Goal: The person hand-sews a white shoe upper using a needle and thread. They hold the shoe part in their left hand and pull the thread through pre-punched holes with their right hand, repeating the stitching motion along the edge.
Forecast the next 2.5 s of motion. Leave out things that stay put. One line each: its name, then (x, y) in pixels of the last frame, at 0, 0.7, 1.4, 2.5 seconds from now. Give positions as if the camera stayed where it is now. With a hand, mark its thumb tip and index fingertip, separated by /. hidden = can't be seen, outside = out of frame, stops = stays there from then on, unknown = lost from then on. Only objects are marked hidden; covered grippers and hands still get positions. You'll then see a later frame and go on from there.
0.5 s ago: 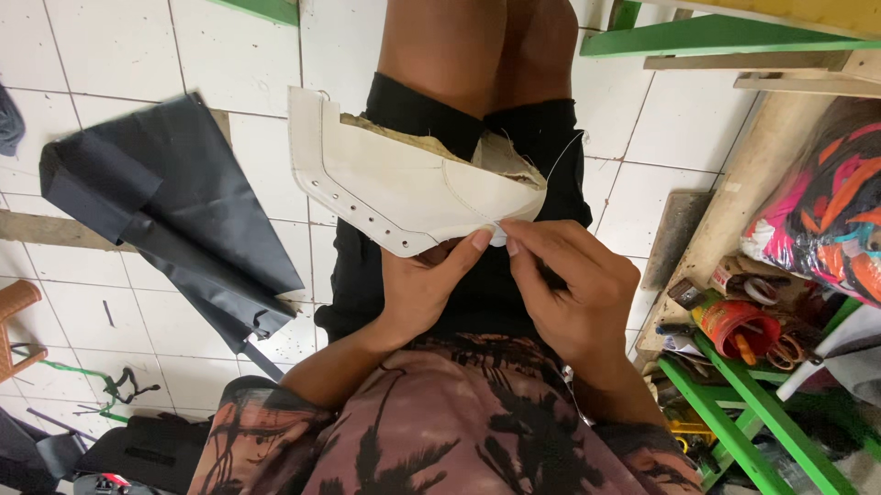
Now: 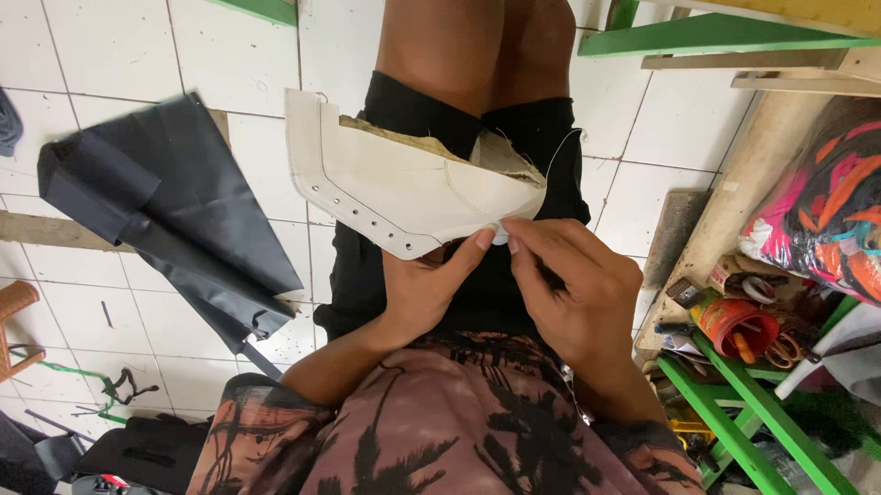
white shoe upper: (406, 184) (447, 221) (448, 174) (439, 177)
left hand: (488, 242)/(472, 196) (506, 252)/(513, 245) (488, 239)/(492, 233) (492, 223)/(492, 190)
right hand: (520, 235)/(502, 227) (536, 247)/(530, 245) (544, 237)/(539, 233) (534, 231)/(531, 233)

